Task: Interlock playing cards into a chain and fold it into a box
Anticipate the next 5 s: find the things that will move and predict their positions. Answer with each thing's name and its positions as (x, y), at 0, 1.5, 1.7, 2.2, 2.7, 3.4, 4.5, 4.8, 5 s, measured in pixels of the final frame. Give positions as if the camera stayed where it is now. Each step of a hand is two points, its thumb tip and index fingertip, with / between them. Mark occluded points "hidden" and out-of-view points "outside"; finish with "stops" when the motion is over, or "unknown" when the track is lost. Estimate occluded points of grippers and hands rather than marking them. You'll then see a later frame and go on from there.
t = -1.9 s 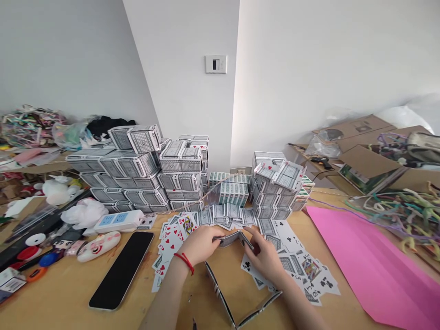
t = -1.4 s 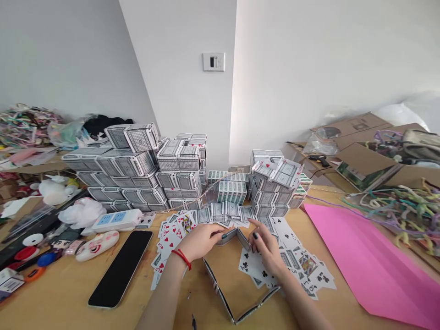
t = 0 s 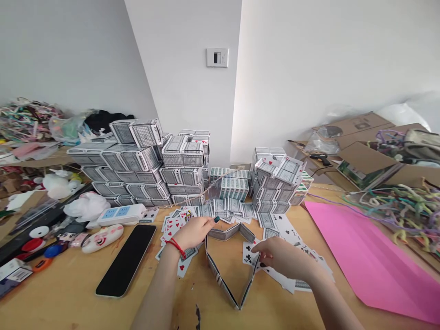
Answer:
chain of interlocked playing cards: (219, 277) (218, 277) (218, 277) (212, 284) (209, 293) (205, 300) (210, 301) stops
clubs playing card: (250, 254) (251, 262) (252, 262) (253, 258) (251, 262) (252, 233) (258, 224) (253, 223) (251, 224)
left hand: (216, 221)/(215, 232) (211, 232)/(219, 231) (211, 232)/(217, 232) (199, 238)/(202, 244) (212, 236)/(217, 219) (214, 233)/(225, 223) (215, 224)/(225, 218) stops
right hand: (269, 258)/(252, 257) (265, 266)/(261, 250) (266, 266)/(263, 252) (264, 269)/(259, 247) (262, 266)/(257, 255) (252, 238)/(257, 242) (257, 224)/(254, 226) (252, 225)/(252, 224) (251, 227)/(252, 217)

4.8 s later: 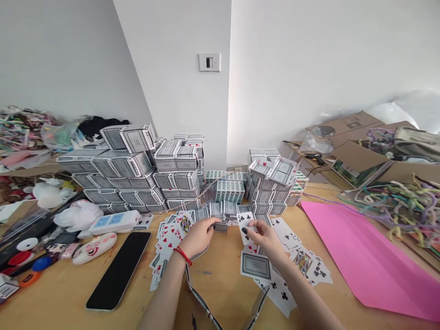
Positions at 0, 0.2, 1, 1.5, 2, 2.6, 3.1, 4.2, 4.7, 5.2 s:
clubs playing card: (246, 226) (244, 228) (241, 230) (238, 232) (238, 235) (236, 233) (236, 234) (236, 236) stops
left hand: (212, 229)/(222, 222) (213, 228)/(223, 222) (210, 226)/(219, 223) (211, 226)/(219, 222) (211, 226)/(221, 222) (210, 225)/(219, 221) (210, 226)/(219, 222) (220, 229)/(223, 226) (220, 229)/(223, 226) (223, 233)/(228, 229)
right hand: (247, 228)/(248, 227) (246, 230)/(248, 220) (248, 233)/(242, 233) (248, 236)/(240, 230) (241, 239)/(237, 235) (251, 238)/(241, 234) (251, 239)/(241, 236) (251, 241)/(241, 239) stops

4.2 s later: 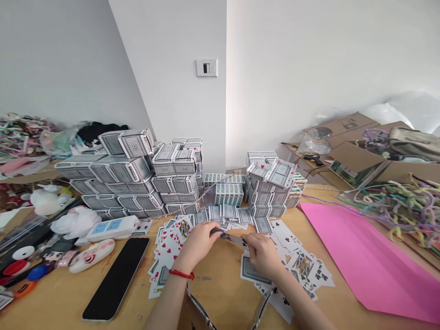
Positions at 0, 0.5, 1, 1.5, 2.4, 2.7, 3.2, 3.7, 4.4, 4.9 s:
clubs playing card: (236, 240) (236, 240) (236, 241) (236, 242) (236, 244) (235, 244) (231, 248) (233, 253) (237, 246) (233, 248)
left hand: (219, 233)/(223, 230) (220, 233)/(223, 229) (222, 237)/(228, 232) (222, 239)/(229, 231) (221, 240)/(230, 231) (220, 236)/(230, 234) (219, 237)/(228, 236) (225, 241)/(233, 241) (237, 248)/(237, 240) (231, 245)/(234, 245)
right hand: (252, 244)/(241, 243) (251, 244)/(241, 242) (249, 245)/(239, 243) (247, 246)/(237, 245) (245, 249)/(235, 246) (242, 249)/(233, 247) (237, 254)/(228, 250) (232, 258)/(228, 250) (238, 249)/(237, 257) (240, 252)/(234, 256)

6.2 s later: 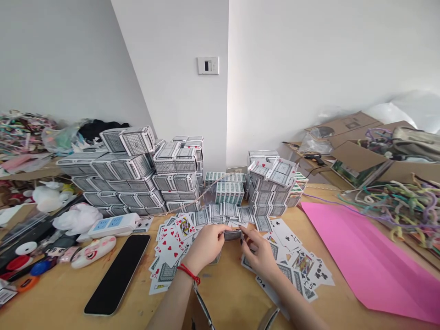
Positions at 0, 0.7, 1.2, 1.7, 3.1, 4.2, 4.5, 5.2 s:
chain of interlocked playing cards: (204, 310) (203, 310) (213, 313) (195, 319) (207, 304) (204, 303) (204, 303) (207, 307)
left hand: (223, 235)/(236, 229) (220, 238)/(233, 235) (220, 233)/(229, 236) (214, 241)/(218, 238) (215, 234)/(220, 238) (217, 238)/(225, 237) (215, 239)/(225, 237) (217, 239)/(229, 236)
right hand: (243, 241)/(239, 228) (279, 326)/(259, 308) (251, 260)/(251, 263) (246, 234)/(244, 229) (244, 247)/(240, 251) (247, 247)/(234, 242) (248, 247)/(234, 238) (247, 245)/(239, 247)

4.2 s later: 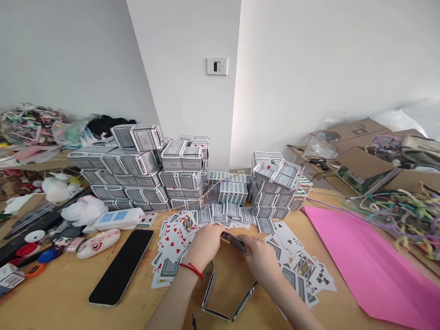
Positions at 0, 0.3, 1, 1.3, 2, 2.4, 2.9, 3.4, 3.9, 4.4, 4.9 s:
chain of interlocked playing cards: (206, 300) (205, 300) (208, 304) (207, 304) (204, 303) (201, 303) (204, 305) (205, 306) (206, 307) stops
right hand: (249, 247)/(237, 242) (251, 247)/(236, 238) (249, 245)/(241, 247) (245, 243)/(233, 237) (240, 241)/(234, 240) (239, 241)/(233, 242) (240, 241)/(234, 246) (240, 242)/(234, 248) (237, 241)/(236, 253) (240, 239)/(237, 247) (243, 238)/(237, 241)

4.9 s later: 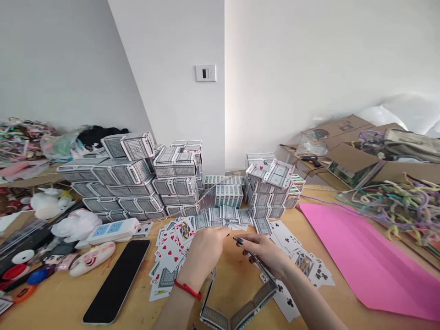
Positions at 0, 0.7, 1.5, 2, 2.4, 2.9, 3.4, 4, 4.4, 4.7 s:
right hand: (240, 241)/(234, 244) (241, 252)/(230, 238) (239, 253)/(230, 239) (240, 251)/(230, 238) (240, 250)/(231, 239) (239, 248)/(231, 239) (239, 248)/(230, 240) (237, 249)/(232, 247) (237, 248)/(230, 242) (235, 246)/(229, 242)

